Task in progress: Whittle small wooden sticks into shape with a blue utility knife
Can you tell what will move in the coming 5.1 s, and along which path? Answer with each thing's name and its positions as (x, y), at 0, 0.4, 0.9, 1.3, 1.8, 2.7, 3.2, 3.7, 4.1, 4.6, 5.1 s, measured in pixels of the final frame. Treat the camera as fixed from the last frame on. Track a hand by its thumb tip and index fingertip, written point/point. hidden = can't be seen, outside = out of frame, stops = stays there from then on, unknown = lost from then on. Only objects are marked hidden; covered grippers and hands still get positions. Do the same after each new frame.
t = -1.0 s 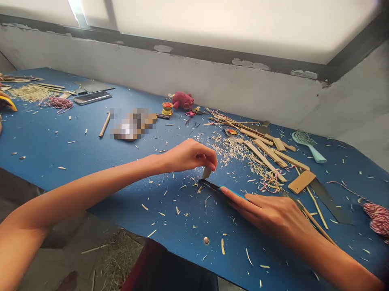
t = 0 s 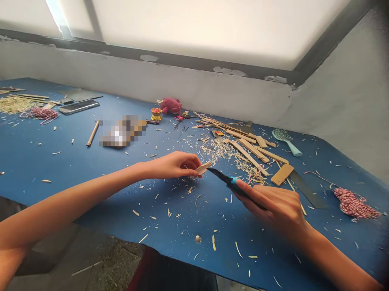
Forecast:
blue utility knife: (234, 184) (242, 176) (228, 185) (227, 186) (230, 187) (222, 189) (221, 189) (225, 190) (222, 190) (225, 192) (227, 189)
small tapered wooden stick: (203, 167) (199, 172) (203, 176) (203, 173) (203, 173) (202, 172) (201, 171) (203, 174) (201, 174) (205, 174) (199, 137)
left hand: (199, 176)/(204, 172) (199, 166)/(203, 167) (210, 175)/(217, 175) (209, 168)/(218, 171) (209, 168)/(215, 170) (210, 167)/(215, 168) (211, 167)/(213, 168) (214, 171)/(218, 172) (210, 171)/(213, 173) (208, 162)/(214, 169) (199, 122)/(204, 127)
right hand: (245, 193)/(243, 178) (246, 190)/(246, 169) (244, 194)/(224, 183) (247, 193)/(225, 184) (248, 194)/(227, 186) (239, 203)/(221, 186) (238, 205)/(219, 188) (252, 200)/(224, 189) (251, 206)/(224, 191) (250, 208)/(223, 190) (242, 204)/(231, 183)

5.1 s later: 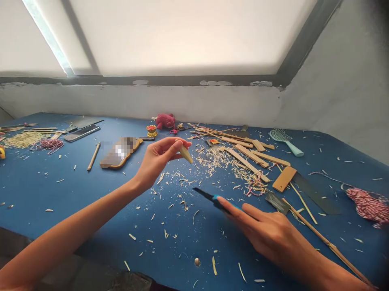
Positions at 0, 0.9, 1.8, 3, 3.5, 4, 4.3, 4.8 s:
blue utility knife: (222, 204) (244, 193) (231, 192) (257, 165) (229, 196) (293, 159) (232, 190) (264, 161)
small tapered wooden stick: (185, 154) (210, 177) (211, 194) (211, 179) (207, 183) (201, 170) (204, 178) (210, 179)
left hand: (182, 141)/(190, 144) (205, 183)/(211, 182) (215, 199)/(217, 211) (205, 194)/(204, 205) (203, 191)/(197, 194) (195, 184)/(190, 188) (198, 186)/(191, 190) (198, 186)/(191, 190)
right hand: (240, 219)/(224, 198) (248, 205)/(241, 182) (243, 209)/(234, 184) (262, 178)/(259, 159) (242, 211)/(231, 184) (293, 173)/(293, 148) (244, 205)/(234, 179) (266, 175)/(262, 156)

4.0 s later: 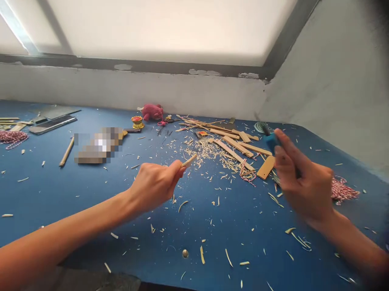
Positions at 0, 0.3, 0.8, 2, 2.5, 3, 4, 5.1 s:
blue utility knife: (275, 145) (219, 180) (249, 149) (220, 184) (218, 186) (222, 182) (203, 195) (205, 209)
small tapered wooden stick: (188, 162) (191, 170) (197, 170) (192, 171) (190, 173) (180, 178) (176, 185) (177, 189)
left hand: (183, 177)/(177, 181) (186, 178)/(179, 183) (185, 177)/(178, 183) (194, 177)/(197, 194) (195, 183)/(201, 190) (182, 167)/(181, 172) (181, 176)/(189, 169) (185, 184)/(189, 182)
right hand: (275, 158)/(275, 135) (231, 193)/(221, 169) (251, 163)/(247, 145) (231, 194)/(221, 174) (230, 197)/(220, 177) (237, 192)/(226, 171) (229, 203)/(192, 193) (228, 225)/(195, 207)

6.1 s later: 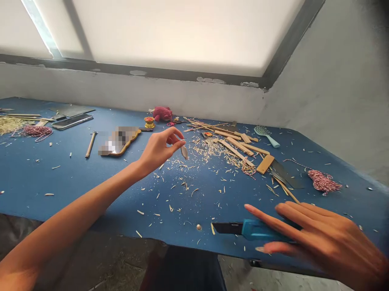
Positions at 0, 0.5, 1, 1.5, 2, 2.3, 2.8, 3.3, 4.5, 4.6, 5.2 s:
blue utility knife: (258, 230) (266, 226) (273, 222) (234, 197) (220, 184) (218, 173) (197, 199) (165, 198) (224, 170) (244, 156) (277, 159)
small tapered wooden stick: (184, 150) (182, 152) (182, 152) (178, 153) (171, 144) (169, 144) (165, 144) (161, 143) (167, 142) (167, 142) (170, 149)
left hand: (185, 142)/(184, 139) (184, 144)/(183, 140) (184, 145)/(183, 141) (182, 145)/(182, 141) (173, 139)/(173, 134) (171, 138)/(171, 133) (166, 136)/(167, 132) (163, 136)/(163, 131) (169, 136)/(170, 132) (169, 136)/(170, 132) (172, 140)/(173, 137)

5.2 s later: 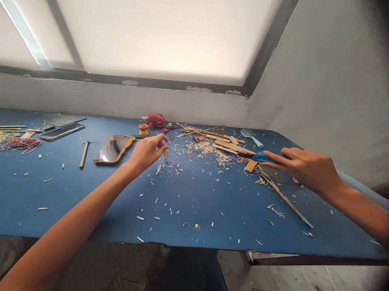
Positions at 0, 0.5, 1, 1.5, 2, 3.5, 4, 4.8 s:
blue utility knife: (261, 158) (256, 153) (217, 195) (206, 176) (204, 181) (196, 174) (199, 182) (207, 175)
small tapered wooden stick: (166, 154) (175, 158) (185, 171) (184, 171) (184, 172) (180, 173) stops
left hand: (168, 146)/(168, 142) (177, 148)/(178, 148) (189, 162)/(191, 163) (188, 163)/(191, 164) (187, 163)/(191, 166) (178, 166)/(186, 167) (178, 162)/(185, 163) (179, 165)/(181, 167)
right hand: (267, 165)/(265, 156) (264, 156)/(259, 146) (225, 202)/(216, 194) (224, 179)/(200, 175) (219, 188)/(202, 178) (203, 178)/(188, 171) (212, 189)/(196, 180) (217, 188)/(210, 171)

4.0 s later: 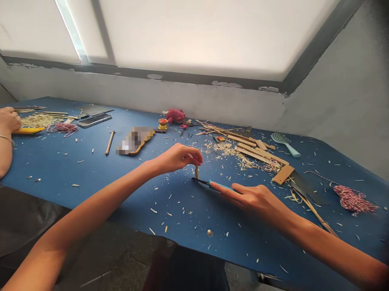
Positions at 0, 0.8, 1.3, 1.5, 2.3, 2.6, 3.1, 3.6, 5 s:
blue utility knife: (218, 187) (228, 181) (236, 176) (238, 174) (241, 170) (246, 170) (240, 175) (239, 181) (236, 193)
small tapered wooden stick: (196, 171) (197, 173) (204, 161) (206, 155) (216, 165) (215, 169) (215, 174) (208, 170) (220, 173)
left hand: (197, 161)/(204, 164) (198, 165)/(199, 167) (204, 167)/(201, 167) (207, 156)/(211, 166) (217, 165)/(223, 180) (217, 169)/(223, 171) (217, 167)/(222, 171) (211, 161)/(214, 167) (227, 184)/(222, 198)
right hand: (231, 196)/(214, 184) (238, 197)/(233, 177) (241, 193)/(241, 171) (243, 190)/(244, 167) (246, 184)/(243, 163) (249, 184)/(247, 163) (250, 188)/(243, 168) (244, 192)/(240, 172) (234, 200)/(238, 195)

